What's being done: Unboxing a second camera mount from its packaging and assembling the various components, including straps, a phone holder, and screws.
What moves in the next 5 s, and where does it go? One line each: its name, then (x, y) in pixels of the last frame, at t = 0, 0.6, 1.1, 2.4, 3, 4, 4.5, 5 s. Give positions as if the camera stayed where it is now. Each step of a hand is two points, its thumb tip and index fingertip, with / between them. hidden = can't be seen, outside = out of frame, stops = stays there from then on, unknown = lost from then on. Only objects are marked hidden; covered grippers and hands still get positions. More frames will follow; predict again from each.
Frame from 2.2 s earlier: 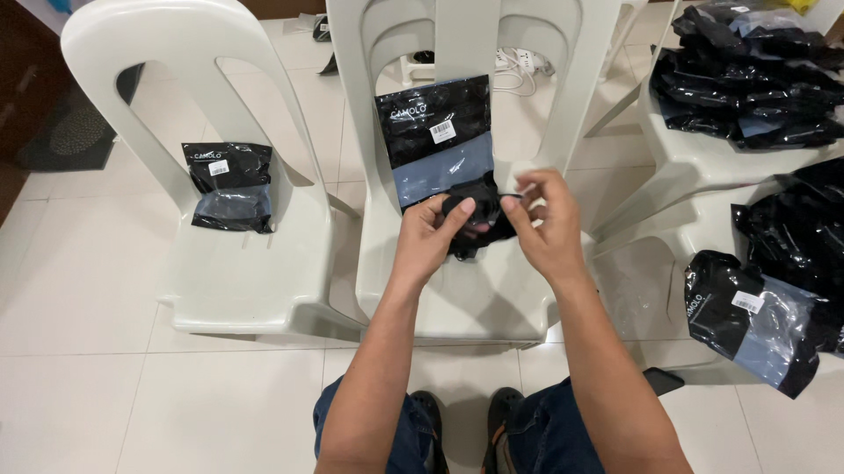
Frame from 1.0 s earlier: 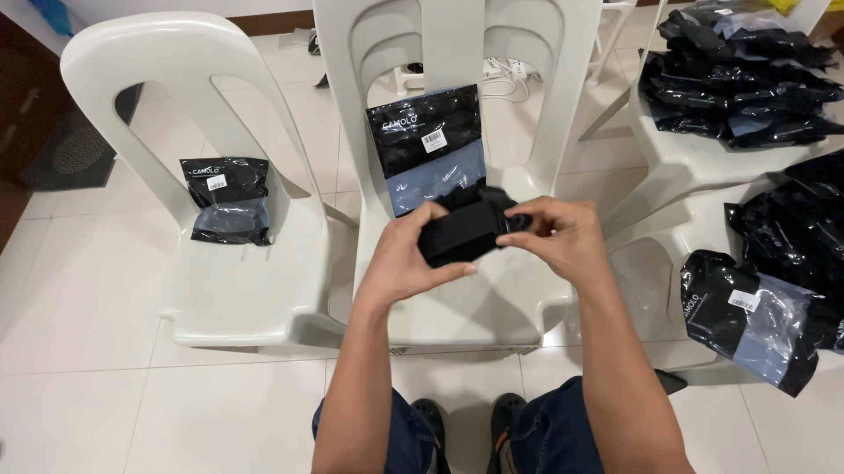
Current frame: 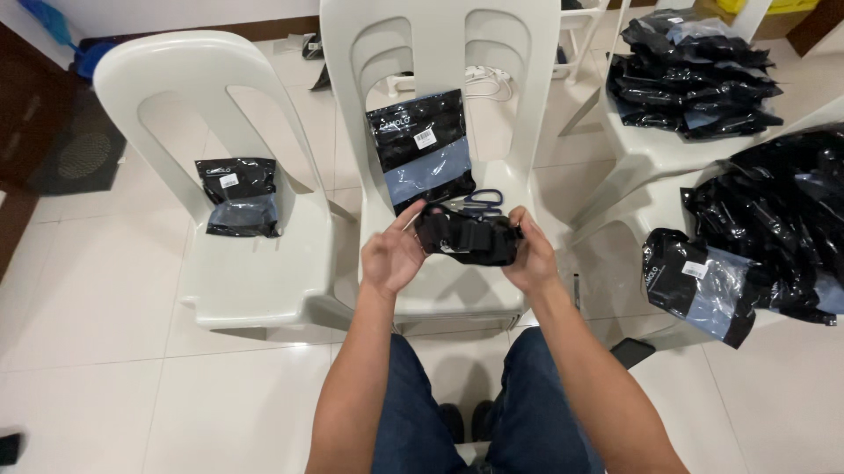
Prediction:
black head strap with mount plate: (468, 237) (444, 219) (447, 220) (447, 217) (456, 214) (442, 246) (410, 263) (395, 269)
left hand: (389, 239)/(421, 201) (373, 186)/(371, 190) (395, 168)/(389, 179) (375, 198)/(372, 203) (370, 204)/(375, 205) (404, 221)/(418, 218) (417, 263)/(402, 232) (415, 275)/(388, 235)
right hand: (521, 218)/(510, 221) (500, 193)/(501, 199) (493, 185)/(482, 197) (528, 208)/(527, 195) (526, 211)/(526, 202) (484, 247)/(478, 216) (437, 237)/(422, 209) (450, 226)/(461, 244)

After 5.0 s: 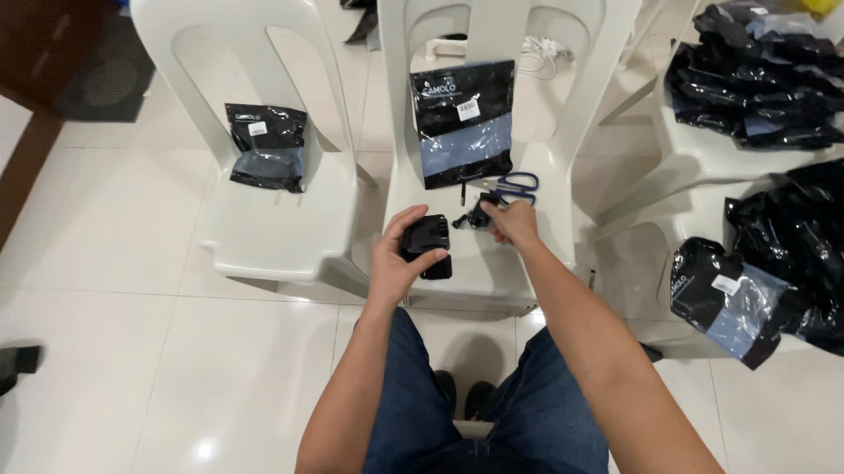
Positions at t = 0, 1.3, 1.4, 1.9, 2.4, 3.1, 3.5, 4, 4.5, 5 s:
black head strap with mount plate: (427, 245) (489, 218) (488, 212) (465, 196) (455, 192) (453, 193) (452, 190) (459, 191) (459, 187) (476, 258)
black phone holder clamp: (480, 215) (535, 227) (536, 227) (501, 228) (489, 232) (473, 266) (476, 264) (488, 263) (511, 234) (537, 209)
left hand: (447, 253)/(424, 209) (502, 205)/(498, 185) (502, 207)/(493, 180) (474, 203)/(480, 157) (459, 194)/(461, 190) (451, 200)/(445, 190) (450, 201)/(447, 194) (462, 200)/(460, 211) (459, 200)/(463, 186) (513, 236)/(509, 209)
right hand: (482, 206)/(490, 226) (513, 232)/(532, 209) (518, 232)/(529, 203) (494, 213)/(495, 194) (482, 226)/(485, 205) (467, 254)/(478, 234) (467, 254)/(476, 232) (475, 254)/(486, 232) (498, 231)/(506, 208) (503, 194)/(504, 193)

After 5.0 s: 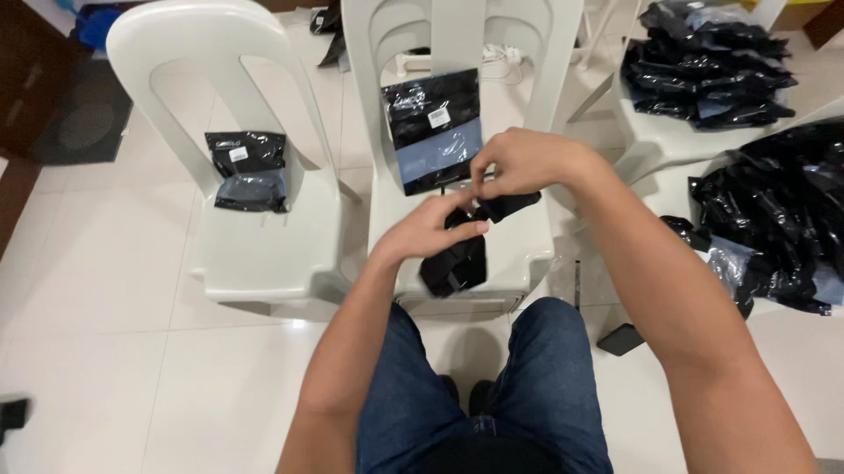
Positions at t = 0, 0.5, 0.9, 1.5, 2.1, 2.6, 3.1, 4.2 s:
black head strap with mount plate: (456, 254) (440, 241) (440, 248) (451, 243) (473, 247) (442, 257) (416, 245) (464, 241)
black phone holder clamp: (509, 203) (421, 166) (402, 181) (444, 168) (492, 151) (403, 173) (363, 171) (448, 149)
left hand: (488, 229)/(483, 205) (434, 194)/(447, 179) (418, 200)/(437, 194) (442, 193)/(454, 180) (488, 216)/(461, 168) (404, 182)/(441, 192) (366, 180)/(400, 176) (444, 173)/(449, 145)
right hand: (475, 191)/(476, 191) (445, 210)/(444, 199) (426, 219)/(427, 212) (450, 212)/(455, 196) (479, 202)/(473, 199) (416, 246)/(440, 205) (466, 195)/(464, 183) (484, 201)/(502, 189)

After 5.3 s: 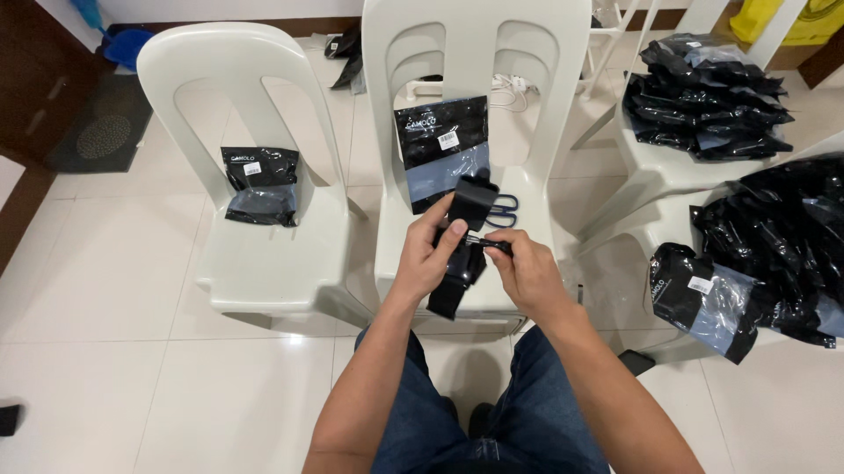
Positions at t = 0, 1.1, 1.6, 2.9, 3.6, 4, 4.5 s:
black phone holder clamp: (473, 201) (479, 213) (458, 195) (427, 198) (434, 200) (430, 203) (423, 186)
black thumb screw: (491, 244) (490, 248) (482, 245) (463, 303) (470, 305) (471, 304) (472, 270)
left hand: (458, 220)/(466, 192) (466, 227)/(474, 198) (445, 220)/(451, 195) (431, 229)/(457, 200) (440, 229)/(464, 203) (441, 233)/(461, 205) (434, 215)/(448, 186)
right hand: (490, 245)/(492, 239) (504, 240)/(503, 251) (470, 248)/(473, 236) (431, 301)/(459, 246) (441, 300)/(474, 242) (442, 298)/(476, 241) (434, 293)/(477, 219)

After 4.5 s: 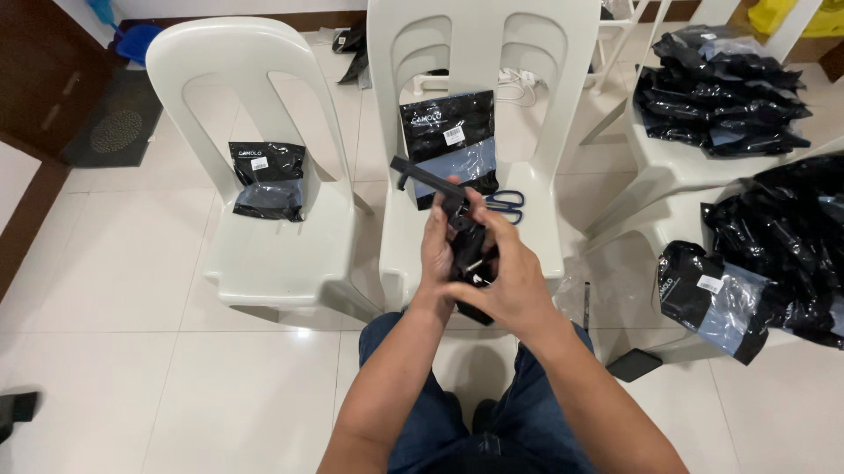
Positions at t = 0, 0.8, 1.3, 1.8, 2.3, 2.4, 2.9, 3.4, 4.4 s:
black head strap with mount plate: (470, 261) (465, 255) (460, 258) (451, 254) (466, 270) (464, 267) (456, 275) (454, 269) (475, 253)
black phone holder clamp: (429, 180) (432, 185) (445, 187) (453, 178) (466, 194) (461, 200) (469, 199) (449, 181) (473, 190)
black thumb screw: (476, 266) (475, 218) (472, 221) (482, 211) (491, 231) (488, 236) (486, 243) (476, 223) (491, 222)
left hand: (439, 210)/(454, 181) (442, 201)/(446, 169) (445, 208)/(442, 177) (445, 193)/(447, 164) (464, 209)/(462, 194) (467, 213)/(464, 204) (466, 215)/(460, 199) (453, 196)/(448, 180) (470, 213)/(468, 191)
right hand: (437, 288)/(482, 214) (490, 218)/(480, 218) (478, 224)/(475, 220) (487, 218)/(487, 223) (502, 222)/(497, 233) (488, 244)/(496, 221) (498, 229)/(495, 261) (473, 242)/(479, 212) (507, 218)/(496, 227)

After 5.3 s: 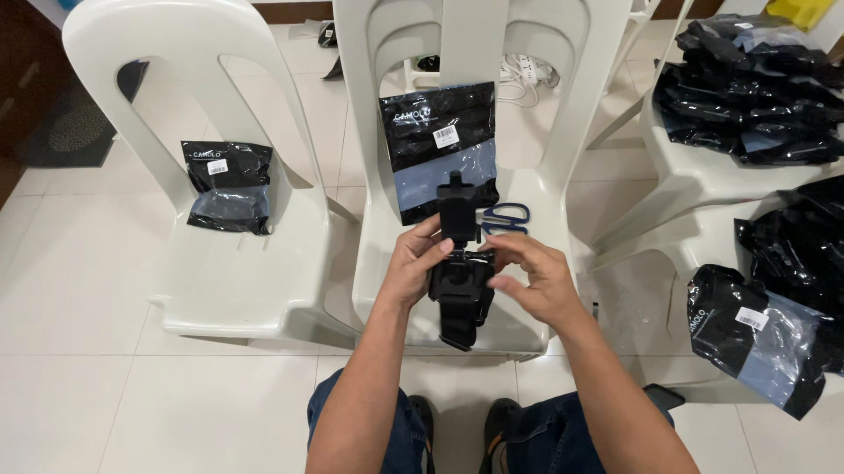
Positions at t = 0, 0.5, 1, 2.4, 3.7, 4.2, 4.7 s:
black head strap with mount plate: (462, 294) (459, 295) (453, 292) (449, 240) (464, 199) (472, 211) (474, 221)
black phone holder clamp: (458, 212) (459, 211) (460, 211) (558, 211) (487, 245) (477, 267) (478, 276)
black thumb screw: (480, 254) (486, 256) (479, 255) (520, 240) hidden hidden (451, 220)
left hand: (456, 242)/(457, 210) (456, 241)/(459, 209) (452, 241)/(456, 213) (379, 220)/(410, 209) (449, 227)/(450, 217) (466, 224)/(461, 211) (451, 223)/(451, 247)
right hand: (487, 277)/(487, 237) (486, 258)/(485, 247) (487, 257)/(484, 248) (566, 207)/(588, 194) (468, 248)/(513, 249) (482, 197)/(470, 197) (495, 203)/(475, 214)

